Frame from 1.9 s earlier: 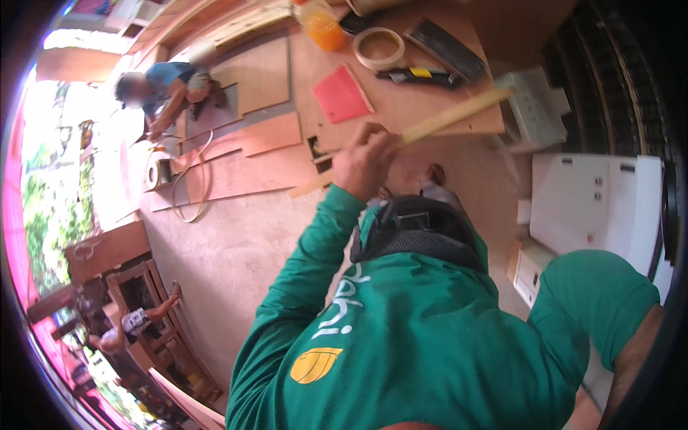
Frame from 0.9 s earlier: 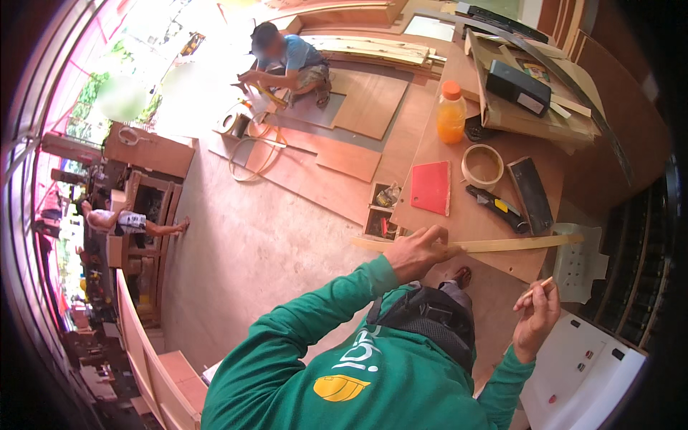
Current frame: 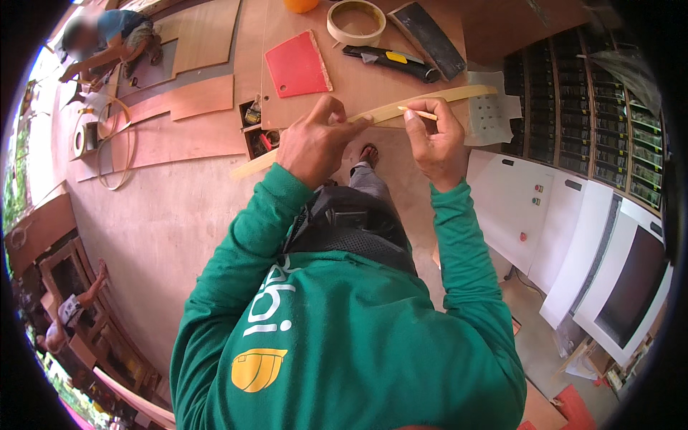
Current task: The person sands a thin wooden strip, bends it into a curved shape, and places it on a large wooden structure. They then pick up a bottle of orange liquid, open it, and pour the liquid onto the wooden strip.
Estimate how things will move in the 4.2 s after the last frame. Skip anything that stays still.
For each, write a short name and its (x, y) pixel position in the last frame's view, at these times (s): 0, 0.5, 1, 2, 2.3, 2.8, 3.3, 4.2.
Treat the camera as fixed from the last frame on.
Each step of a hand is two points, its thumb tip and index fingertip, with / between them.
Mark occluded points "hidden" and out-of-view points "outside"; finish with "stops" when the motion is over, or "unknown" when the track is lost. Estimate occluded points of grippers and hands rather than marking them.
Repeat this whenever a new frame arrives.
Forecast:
thin wooden strip: (368, 117) (363, 120) (371, 118) (371, 118) (372, 117) (372, 119) (376, 135) outside
short pencil: (418, 113) (417, 112) (413, 113) (420, 113) (416, 113) (476, 113) (492, 106) (379, 387)
left hand: (346, 136)/(368, 121) (349, 135)/(370, 120) (347, 135)/(369, 120) (348, 136)/(368, 117) (345, 135)/(367, 120) (350, 135)/(368, 116) (364, 162)/(367, 137) outside
right hand: (410, 113)/(413, 109) (409, 111)/(412, 108) (404, 114)/(409, 109) (411, 109)/(417, 107) (407, 113)/(413, 109) (471, 108)/(467, 110) (505, 94)/(489, 82) (381, 408)/(334, 399)

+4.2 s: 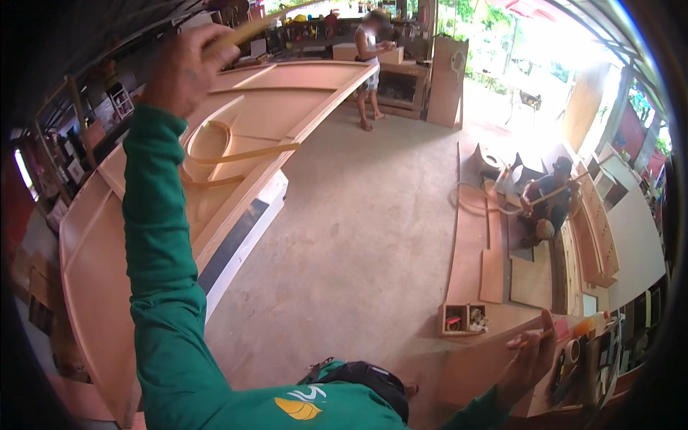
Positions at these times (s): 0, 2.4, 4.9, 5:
left hand: (227, 54)/(226, 40) (291, 194)/(288, 186) (326, 251)/(325, 255) (324, 246)/(328, 246)

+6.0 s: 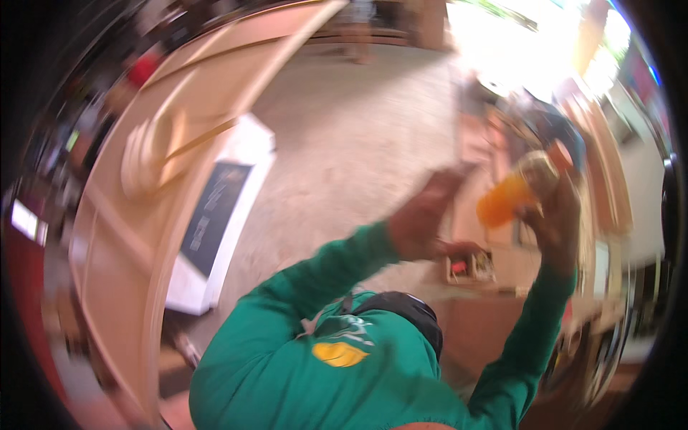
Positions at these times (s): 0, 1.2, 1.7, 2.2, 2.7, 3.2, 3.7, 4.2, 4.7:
bottle of orange liquid: (521, 187) (126, 288) (129, 332) (128, 343) (122, 338) (122, 343) (119, 284) (136, 262) (129, 264)
bunch of curved wooden strips: (140, 159) (140, 159) (140, 159) (96, 193) (104, 174) (117, 174) stops
thin wooden strip: hidden (160, 130) (160, 130) (160, 130) (160, 130) (160, 130) (175, 137) (204, 125) (232, 98)
thin wooden strip: hidden hidden hidden hidden hidden hidden (182, 137) (207, 124) (230, 97)
left hand: (471, 248)/(468, 162) (144, 269)/(123, 289) (148, 313)/(129, 334) (145, 329)/(128, 347) (139, 324)/(123, 343) (142, 334)/(124, 351) (144, 276)/(117, 293) (164, 253)/(133, 267) (156, 257)/(128, 266)
right hand: (519, 206)/(539, 155) (167, 155)/(167, 153) (143, 181)/(148, 176) (153, 200)/(159, 197) (128, 181)/(132, 176) (142, 174)/(136, 179) (184, 144)/(180, 148) (191, 130)/(185, 133) (167, 178)/(164, 179)

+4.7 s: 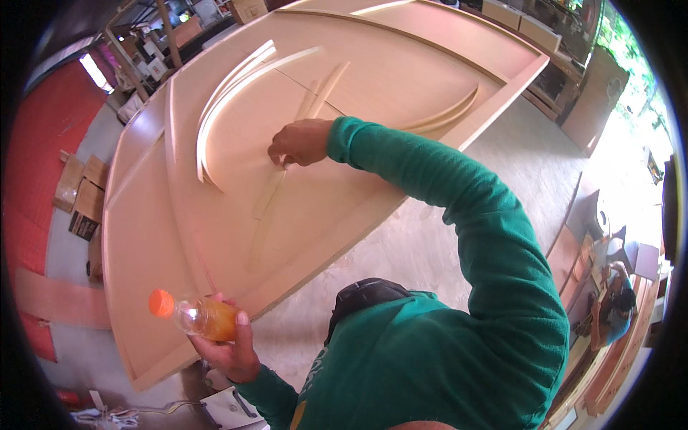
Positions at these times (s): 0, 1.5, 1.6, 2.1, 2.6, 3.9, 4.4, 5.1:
bottle of orange liquid: (198, 316) (295, 188) stops
thin wooden strip: (428, 120) (421, 120) (421, 117) (495, 14) (499, 216) (569, 220) (524, 198) (501, 249)
left hand: (242, 314)/(190, 295) (318, 236)/(251, 224) (320, 254)/(261, 239) (317, 350)/(275, 330) (463, 293)/(455, 281) (549, 262)/(562, 207) (510, 239)/(500, 215) (470, 337)/(457, 335)
right hand: (287, 164)/(281, 160) (425, 117)/(426, 111) (429, 117)/(431, 111) (495, 39)/(489, 32) (511, 235)/(499, 182) (568, 259)/(548, 240) (518, 226)/(506, 188) (541, 142)/(527, 127)

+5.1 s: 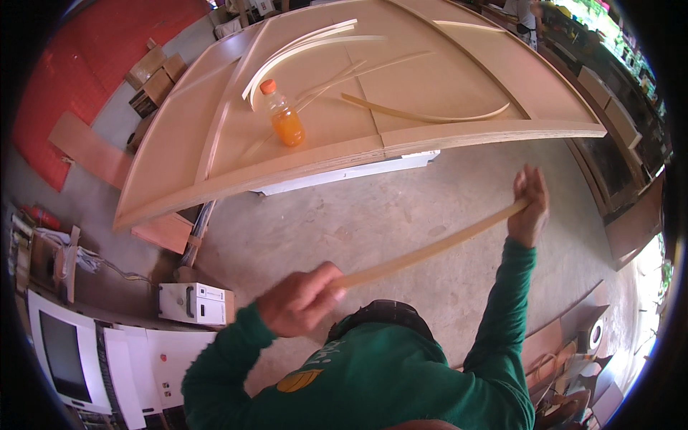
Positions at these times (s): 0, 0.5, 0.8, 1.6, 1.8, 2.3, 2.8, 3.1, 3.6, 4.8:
thin wooden strip: (432, 248) outside hidden hidden hidden hidden hidden hidden hidden hidden
thin wooden strip: (428, 119) (428, 119) (420, 119) (526, 169) (532, 184) (530, 185) (491, 187) (494, 173) (503, 180) (437, 233)
left hand: (338, 290)/(332, 282) (268, 22)/(266, 21) (282, 82)/(281, 79) (442, 230)/(436, 200) (473, 232)/(465, 227) (488, 212)/(485, 200) (476, 219)/(486, 203) (472, 227)/(486, 212) (483, 220)/(493, 217) (420, 225)/(443, 192)
right hand: (540, 183)/(534, 165) (446, 62)/(449, 51) (422, 123)/(430, 119) (575, 134)/(571, 104) (570, 169)/(568, 141) (535, 184)/(531, 162) (477, 197)/(476, 163) (474, 203)/(476, 162) (490, 202)/(493, 164) (431, 253)/(426, 238)

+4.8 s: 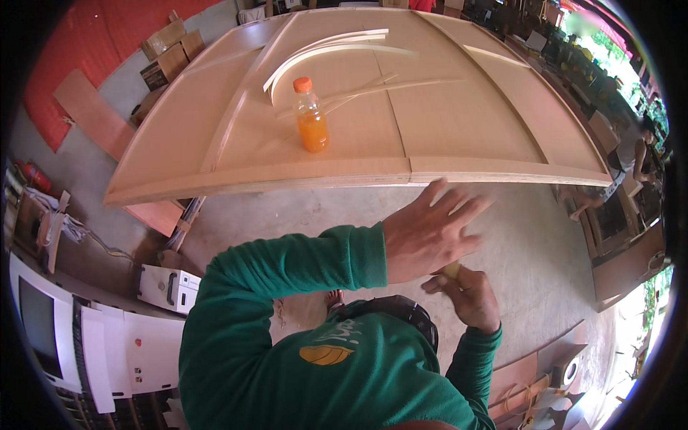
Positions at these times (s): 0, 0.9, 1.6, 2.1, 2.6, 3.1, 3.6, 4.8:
thin wooden strip: (451, 269) (507, 250) (524, 245) (479, 301) (441, 307) (574, 221) (459, 100) (374, 87)
left hand: (441, 261)/(470, 233) (469, 288)/(478, 273) (464, 284)/(460, 300) (397, 304)/(382, 316) (407, 288)/(413, 284) (234, 172)/(233, 158) (133, 212)/(129, 208) (228, 146)/(227, 142)
right hand: (443, 287)/(439, 272) (480, 267)/(484, 241) (518, 258)/(528, 227) (580, 274)/(590, 258) (460, 306)/(462, 270) (554, 229)/(551, 216) (466, 97)/(465, 96) (405, 100)/(403, 95)

